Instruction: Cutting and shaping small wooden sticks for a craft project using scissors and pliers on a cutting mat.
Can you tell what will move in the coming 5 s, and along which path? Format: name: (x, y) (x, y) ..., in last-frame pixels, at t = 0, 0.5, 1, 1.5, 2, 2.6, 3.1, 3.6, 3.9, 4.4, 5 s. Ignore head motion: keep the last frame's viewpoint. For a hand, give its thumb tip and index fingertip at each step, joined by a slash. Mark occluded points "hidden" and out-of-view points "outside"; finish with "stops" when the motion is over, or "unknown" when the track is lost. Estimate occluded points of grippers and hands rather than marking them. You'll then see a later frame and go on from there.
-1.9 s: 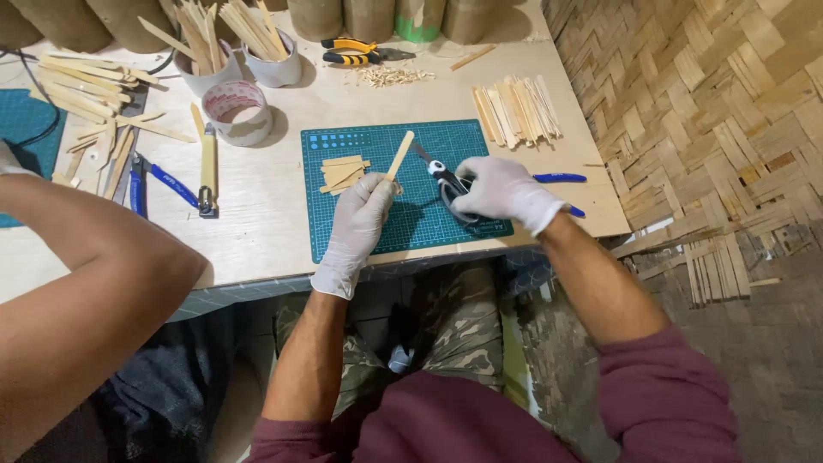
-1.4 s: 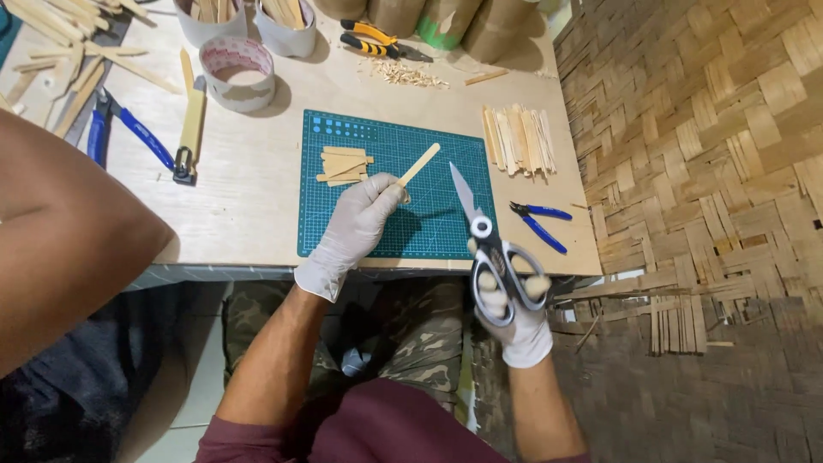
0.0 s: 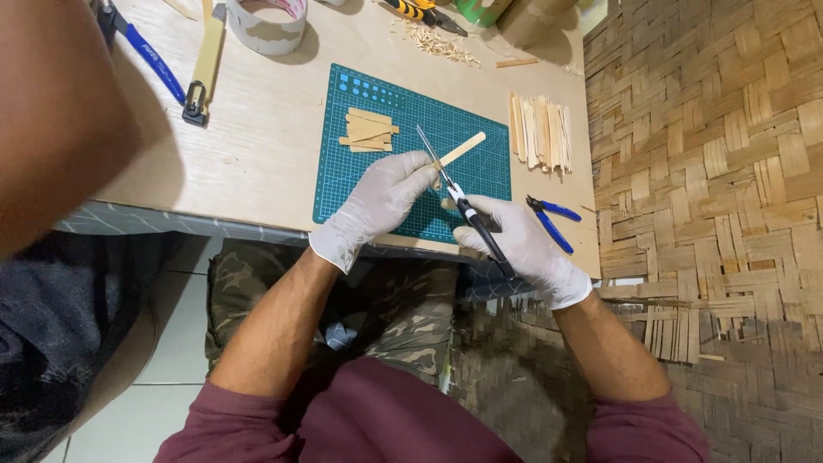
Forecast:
black and white scissors: (463, 206) (461, 203) (461, 204) (465, 201) (465, 210) (480, 197) (468, 154) (483, 150) stops
wooden craft stick: (457, 152) (455, 151) (455, 155) (443, 166) (428, 172) (327, 65) (327, 65) (315, 51) (321, 39) (444, 150) (436, 154)
short cut wooden stick piece: hidden hidden hidden hidden hidden (412, 186) (364, 141) (347, 138) (351, 142) (398, 146) (412, 152)
left hand: (437, 167)/(437, 186) (435, 169)/(434, 190) (436, 170)/(433, 193) (427, 189)/(427, 197) (423, 189)/(418, 197) (421, 182)/(424, 191) (368, 148)/(376, 140) (366, 145)/(352, 135) (371, 147)/(354, 139) (421, 160)/(405, 149) (427, 165)/(426, 153)
right hand: (457, 235)/(453, 209) (446, 231)/(452, 225) (448, 234)/(450, 226) (454, 215)/(452, 223) (449, 228)/(444, 236) (468, 219)/(469, 207) (459, 159)/(467, 160) (321, 53)/(321, 51) (332, 53)/(325, 47) (452, 149)/(450, 122) (450, 155)/(451, 138)

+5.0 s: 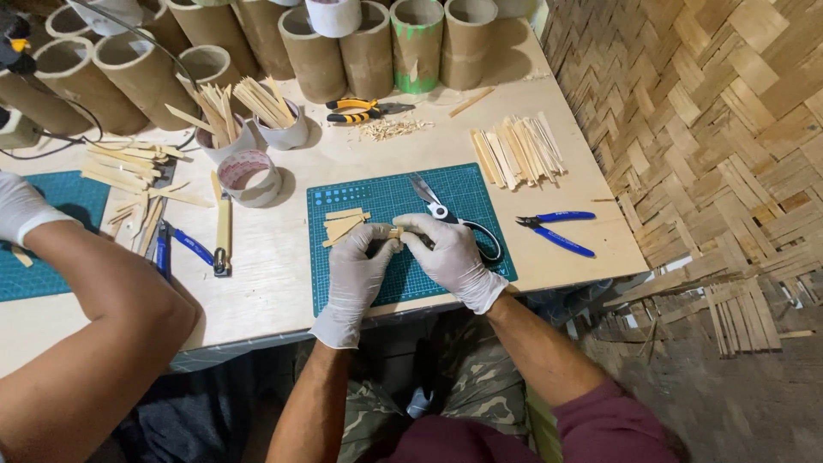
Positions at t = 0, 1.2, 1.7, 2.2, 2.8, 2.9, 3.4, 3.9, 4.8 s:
wooden craft stick: (397, 233) (402, 235) (399, 239) (402, 240) (395, 235) (392, 233) (389, 235) (384, 233) (371, 233)
short cut wooden stick piece: (391, 233) (374, 224) stops
right hand: (404, 232)/(397, 219) (401, 242)/(400, 222) (401, 244)/(401, 229) (400, 243)/(403, 231) (397, 238)/(406, 220) (398, 240)/(395, 231) (435, 320)/(434, 309) (398, 350)/(401, 347) (384, 248)/(385, 239)

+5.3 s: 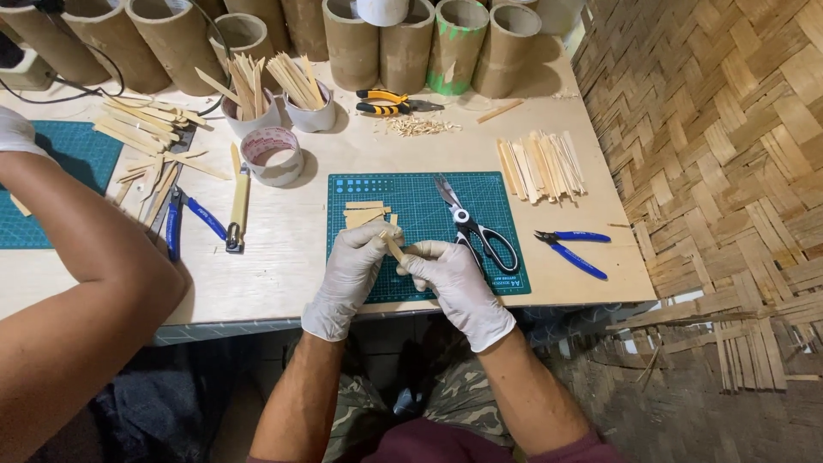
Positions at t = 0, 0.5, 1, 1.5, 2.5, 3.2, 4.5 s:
black and white scissors: (467, 224) (467, 224) (467, 224) (468, 227) (475, 259) (461, 279) (458, 278)
wooden craft stick: (396, 251) (400, 243) (423, 246) (430, 236) (420, 244) (422, 246) (423, 250)
left hand: (387, 237)/(399, 231) (395, 243)/(405, 226) (415, 233)/(430, 238) (430, 241)/(436, 232) (419, 243)/(428, 258) (423, 253)/(439, 262) (427, 259)/(439, 272)
right hand: (399, 256)/(403, 255) (401, 255)/(406, 249) (437, 262)/(440, 253) (473, 271)/(486, 235) (469, 286)/(466, 254) (449, 320)/(456, 263) (454, 304)/(456, 269)

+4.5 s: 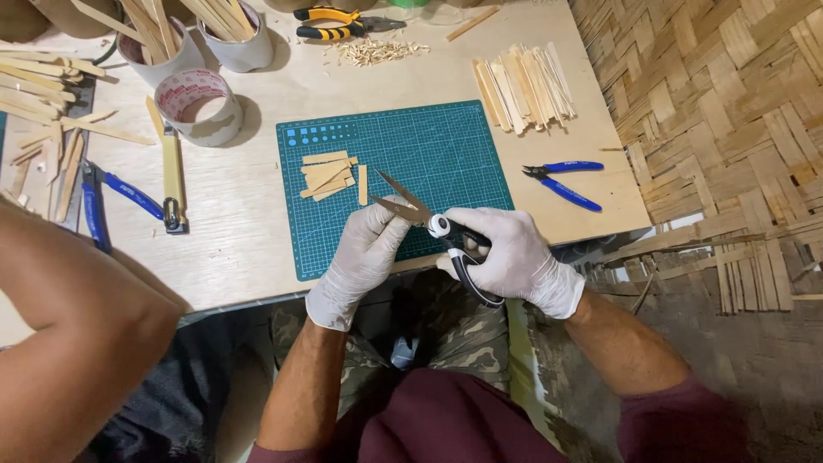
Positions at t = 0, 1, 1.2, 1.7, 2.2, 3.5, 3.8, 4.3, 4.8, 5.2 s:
black and white scissors: (446, 231) (436, 225) (436, 225) (456, 167) (446, 171) stops
wooden craft stick: (403, 206) (398, 206) (398, 205) (402, 206) (387, 198) (332, 156) (348, 158) hidden hidden hidden
wooden craft stick: hidden hidden hidden hidden hidden hidden hidden hidden (506, 33) (401, 126)
left hand: (409, 216)/(424, 228) (407, 214)/(423, 227) (405, 217)/(421, 228) (395, 207)/(411, 216) (396, 205)/(397, 198) (332, 166)/(317, 158) (349, 170)/(356, 158) (357, 172)/(355, 162) (383, 165)/(376, 155) (396, 178)/(385, 168)
right hand: (444, 261)/(443, 222) (436, 251)/(430, 212) (441, 252)/(432, 212) (449, 197)/(462, 156) (397, 207)/(386, 184) (523, 75)/(519, 77) (518, 74)/(523, 79) (526, 75)/(527, 79) (509, 48)/(506, 36) (404, 124)/(400, 116)

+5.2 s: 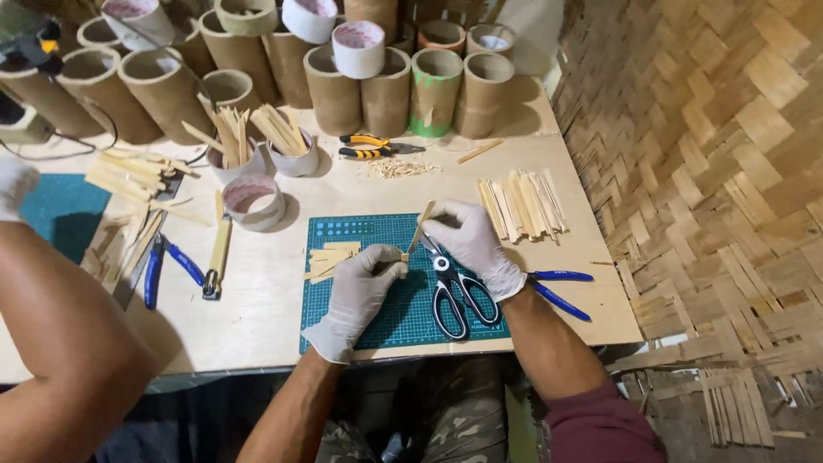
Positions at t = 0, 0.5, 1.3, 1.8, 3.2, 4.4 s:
wooden craft stick: (420, 228) (409, 240) (404, 246) (361, 237) (397, 249) (353, 234)
left hand: (411, 269)/(403, 260) (408, 267)/(402, 258) (410, 267)/(401, 260) (390, 249)/(378, 250) (412, 267)/(396, 254) (367, 239)/(364, 250)
right hand: (423, 226)/(420, 220) (412, 248)/(409, 241) (411, 250)/(404, 241) (395, 258)/(391, 249) (397, 269)/(398, 260) (381, 267)/(383, 252)

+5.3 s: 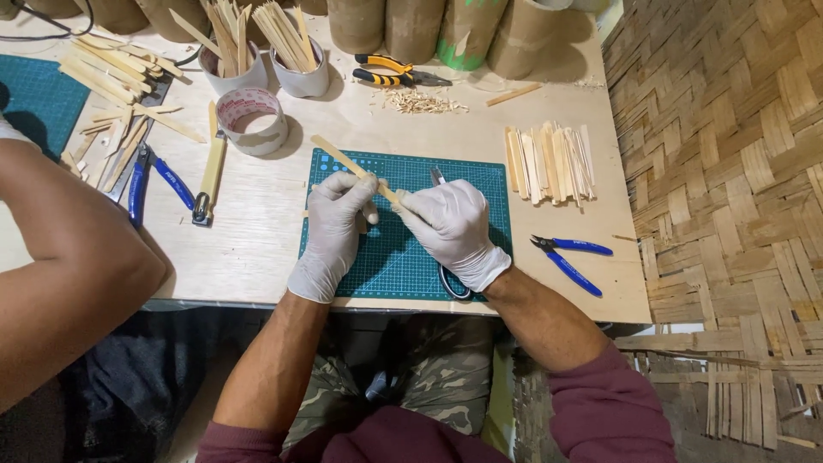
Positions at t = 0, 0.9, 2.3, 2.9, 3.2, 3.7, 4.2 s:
black and white scissors: (451, 264) (451, 264) (451, 264) (451, 264) (451, 264) (453, 229) (473, 223)
wooden craft stick: (359, 172) (400, 151) (379, 176) (381, 165) (378, 163) (395, 160) (411, 179)
left hand: (376, 173)/(368, 191) (411, 207)/(398, 194) (393, 192)/(398, 184) (400, 191)/(399, 174) (394, 186)/(396, 178) (392, 185)/(401, 189) (400, 199)/(408, 203)
right hand: (399, 196)/(399, 200) (406, 183)/(410, 182) (397, 202)/(395, 198) (396, 194)/(397, 190) (394, 200)/(395, 196) (453, 270)/(479, 251) (475, 257)/(482, 225)

